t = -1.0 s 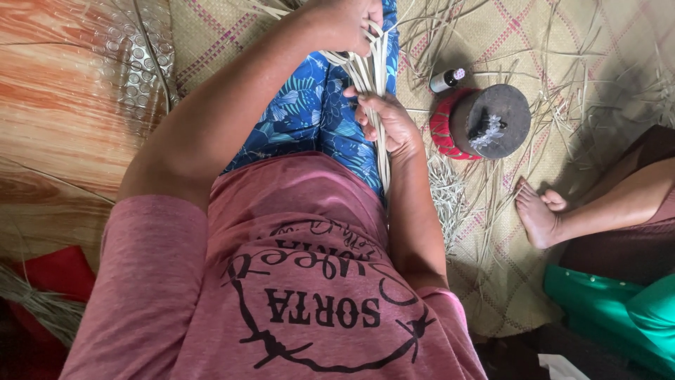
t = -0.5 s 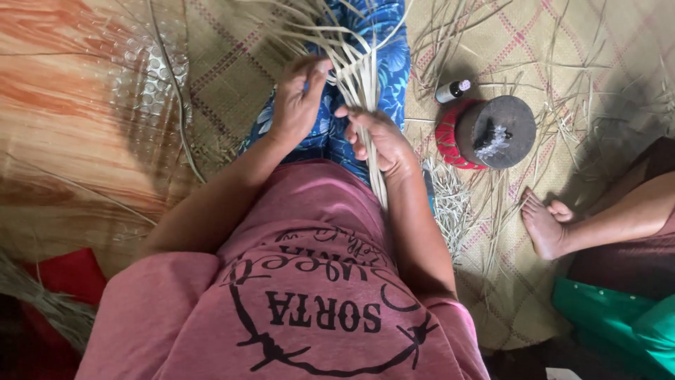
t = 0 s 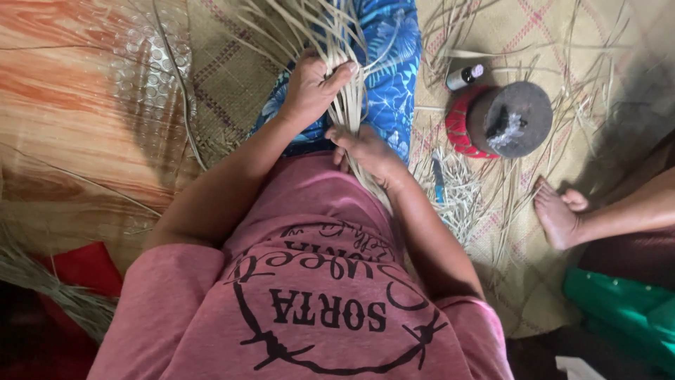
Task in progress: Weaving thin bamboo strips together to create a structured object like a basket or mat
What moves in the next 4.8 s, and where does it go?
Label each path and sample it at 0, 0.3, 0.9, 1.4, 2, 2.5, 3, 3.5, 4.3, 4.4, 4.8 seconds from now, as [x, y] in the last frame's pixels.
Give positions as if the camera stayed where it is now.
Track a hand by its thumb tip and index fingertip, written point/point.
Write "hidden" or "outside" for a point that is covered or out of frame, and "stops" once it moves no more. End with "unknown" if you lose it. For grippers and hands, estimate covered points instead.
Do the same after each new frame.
partly woven bundle of pale bamboo strips: [345, 72] [342, 79] [351, 92] [350, 92] [348, 92] [346, 94] [347, 97] [329, 102] [310, 106] stops
left hand: [351, 67]/[351, 69] [349, 77]/[349, 80] [344, 60]/[366, 65] [341, 57]/[366, 60] [327, 50]/[362, 45] [329, 46]/[356, 24] [335, 34]/[351, 37] [264, 44]/[269, 46] [301, 81]/[296, 84] [297, 70]/[301, 75] [278, 63]/[303, 61]
right hand: [332, 133]/[331, 141] [365, 118]/[381, 117] [362, 105]/[361, 112] [362, 106]/[363, 103] [347, 110]/[347, 104] [337, 113]/[340, 108] [349, 115]/[348, 108] [330, 143]/[366, 110] [311, 151]/[347, 104] stops

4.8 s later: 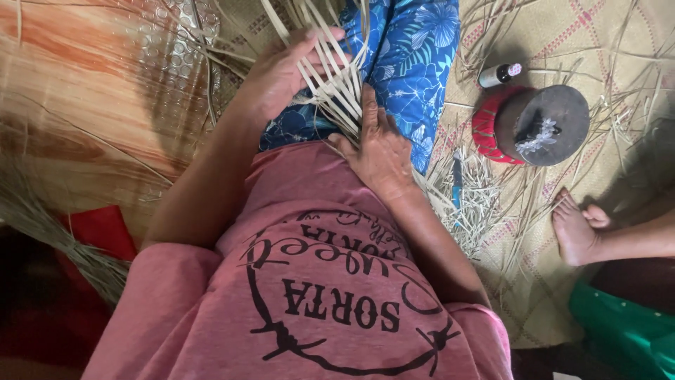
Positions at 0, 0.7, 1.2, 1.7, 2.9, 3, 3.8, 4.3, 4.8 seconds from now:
partly woven bundle of pale bamboo strips: [337, 87] [336, 82] [333, 85] [330, 89] [335, 90] [336, 89] [340, 77] [342, 70] [373, 33]
left hand: [311, 35]/[337, 35] [320, 61]/[311, 70] [315, 56]/[319, 58] [311, 57]/[313, 63] [331, 57]/[332, 61] [330, 57]/[332, 58] [335, 36]/[338, 26] [305, 37]/[319, 35] [264, 44]/[283, 44]
right hand: [330, 132]/[376, 85] [331, 132]/[367, 81] [367, 95]/[361, 80] [352, 98]/[351, 89] [351, 98]/[351, 97] [353, 98]/[352, 96] [351, 94]/[354, 92] [335, 134]/[387, 66] [384, 103]/[386, 93]

